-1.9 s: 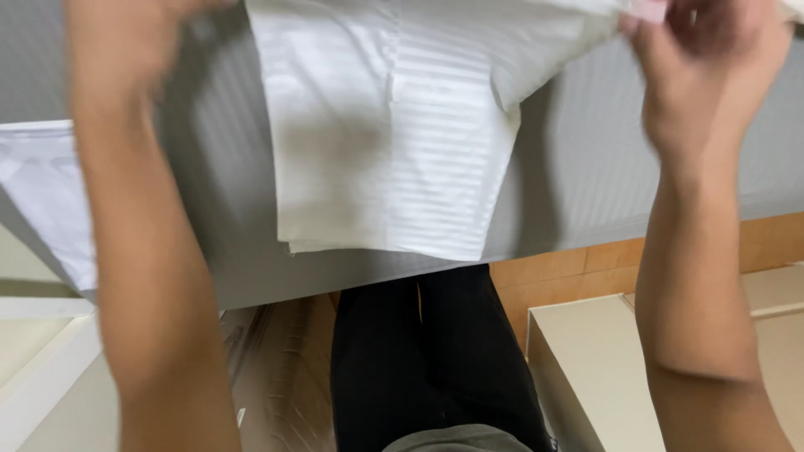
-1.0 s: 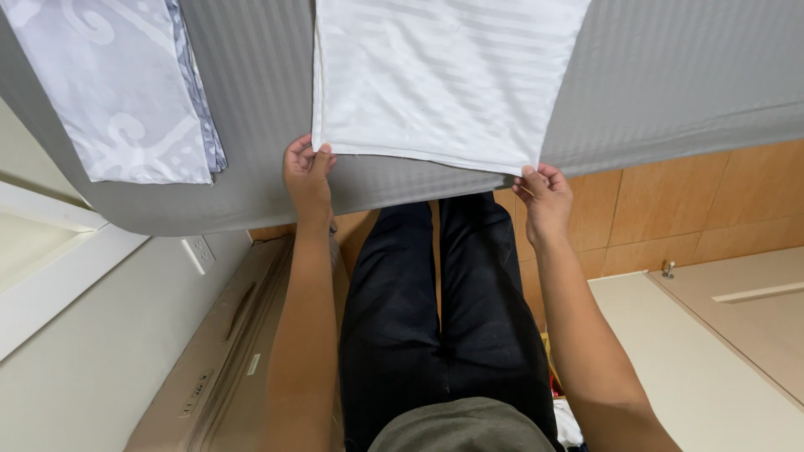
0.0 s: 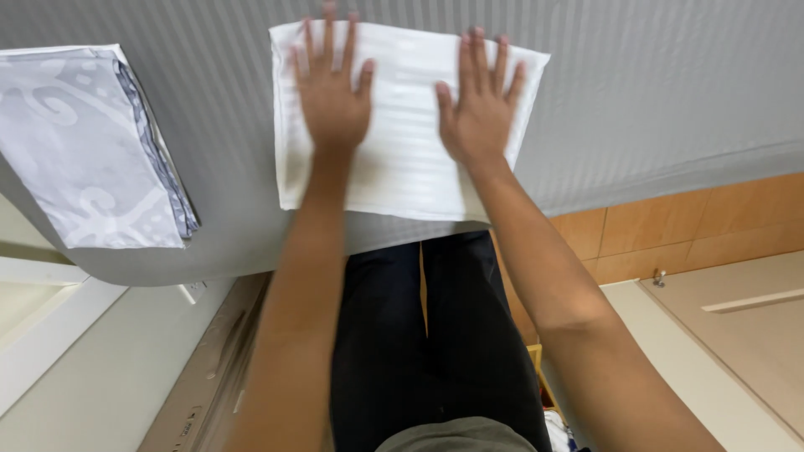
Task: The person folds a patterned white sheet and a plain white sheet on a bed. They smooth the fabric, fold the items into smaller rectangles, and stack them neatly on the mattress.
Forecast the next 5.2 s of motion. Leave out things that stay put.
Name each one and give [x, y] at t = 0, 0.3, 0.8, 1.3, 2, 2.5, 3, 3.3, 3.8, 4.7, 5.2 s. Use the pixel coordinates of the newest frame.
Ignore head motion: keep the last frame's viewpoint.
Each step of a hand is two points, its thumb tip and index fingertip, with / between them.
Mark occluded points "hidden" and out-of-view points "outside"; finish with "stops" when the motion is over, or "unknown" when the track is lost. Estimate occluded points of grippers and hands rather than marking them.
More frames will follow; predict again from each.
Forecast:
white striped sheet: [404, 123] [396, 118] [402, 98] [400, 97] [397, 119] [398, 135] [396, 131] [403, 136] outside outside outside
left hand: [369, 62]/[349, 18] [336, 122]/[303, 89] [303, 164]/[282, 163] [290, 169]/[285, 174] [280, 80]/[238, 44] [286, 73]/[253, 36] [280, 57]/[263, 38] [245, 107]/[235, 85] outside outside outside
right hand: [442, 85]/[469, 40] [459, 150]/[486, 111] [499, 173]/[515, 169] [500, 180]/[503, 188] [499, 117]/[537, 84] [512, 108]/[541, 70] [531, 83]/[548, 78] [589, 114]/[594, 100] outside outside outside

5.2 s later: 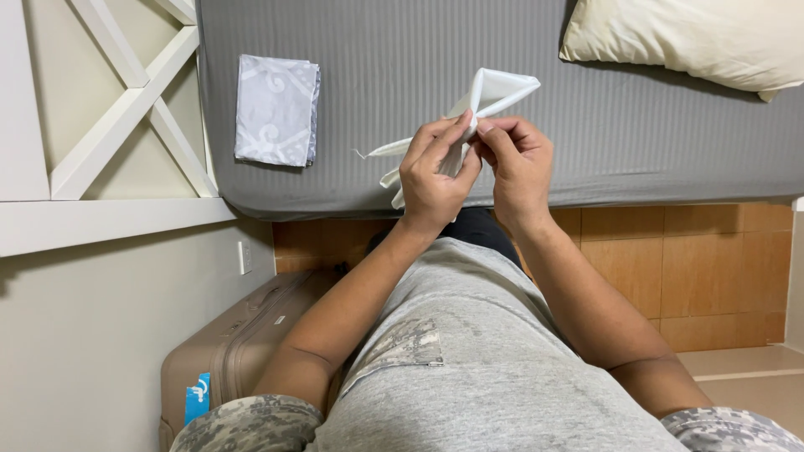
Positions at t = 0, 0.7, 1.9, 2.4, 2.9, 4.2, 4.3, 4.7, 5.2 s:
white striped sheet: [467, 119] [432, 120] [407, 112] hidden hidden [284, 87] [259, 89] [179, 104] [192, 130]
left hand: [473, 143]/[469, 112] [368, 104]/[373, 93] [462, 32]/outside unknown
right hand: [488, 127]/[480, 128] [494, 162]/[501, 127] [438, 61]/[435, 47] [455, 104]/[477, 71] [404, 83]/[398, 81] [324, 112]/[328, 90] [301, 124]/[306, 92] [243, 134]/[253, 75] [281, 169]/[277, 92]

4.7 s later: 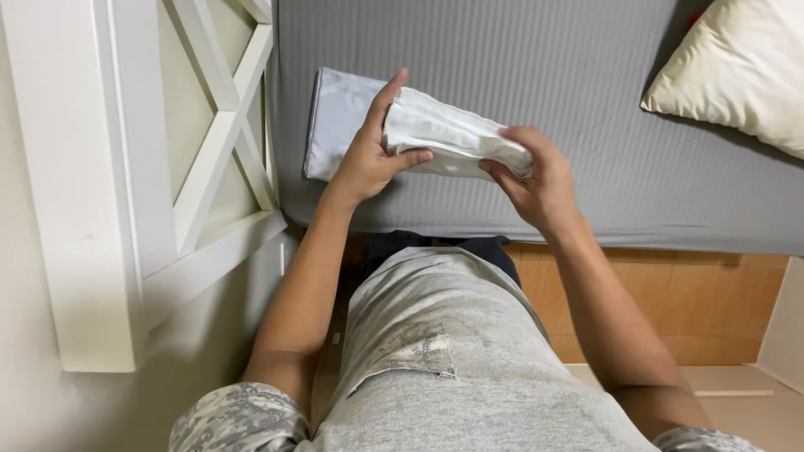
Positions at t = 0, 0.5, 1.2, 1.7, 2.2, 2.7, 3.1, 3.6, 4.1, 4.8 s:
white striped sheet: [455, 136] [458, 154] [360, 127] [347, 115] [357, 116] [359, 117] [457, 134] [450, 149] stops
patterned lavender-white sheet: [339, 119] [339, 119] [339, 119] [339, 119] [339, 119] [339, 119] [339, 119] [339, 119] [348, 127] [523, 174]
left hand: [432, 160]/[408, 81] [434, 163]/[445, 138] [316, 151]/[320, 154] [304, 122]/[298, 126] [313, 125]/[307, 124] [327, 115]/[313, 114] [410, 135]/[405, 137] [318, 116]/[297, 108] [322, 118]/[306, 117] [469, 137]/[461, 145]
right hand: [486, 162]/[516, 121] [494, 190]/[510, 130] [348, 74]/[347, 68] [360, 86]/[370, 93] [364, 102]/[369, 109] [368, 99]/[372, 100] [456, 120]/[458, 118] [403, 146]/[407, 142] [354, 114]/[368, 116] [505, 142]/[506, 137]

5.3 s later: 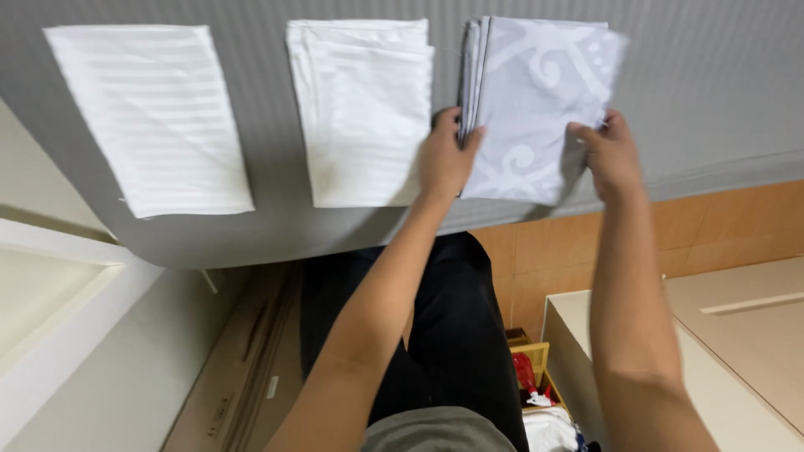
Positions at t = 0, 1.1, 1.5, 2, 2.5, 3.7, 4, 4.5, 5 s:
white striped sheet: [362, 113] [369, 70] [158, 50] [148, 80] [164, 93] [265, 101] [306, 86] stops
patterned lavender-white sheet: [534, 110] [541, 94] stops
white folded striped sheet: [157, 122] [157, 122] [157, 122] [157, 122] hidden [139, 118] [151, 118] [128, 127] [156, 208]
left hand: [486, 124]/[454, 108] [298, 44]/[294, 29] [19, 101]/outside [79, 159]/[65, 166] [68, 164]/[39, 162] [91, 94]/[62, 96] [103, 98]/[79, 95] [48, 90]/[61, 77] [20, 201]/[13, 178]
right hand: [581, 123]/[595, 107] [368, 43]/[368, 19] [143, 113]/[100, 96] [140, 134]/[134, 100] [145, 112]/[160, 116] [236, 96]/[253, 81] [320, 86]/[329, 75] [137, 79]/[176, 62] [214, 207]/[218, 190]

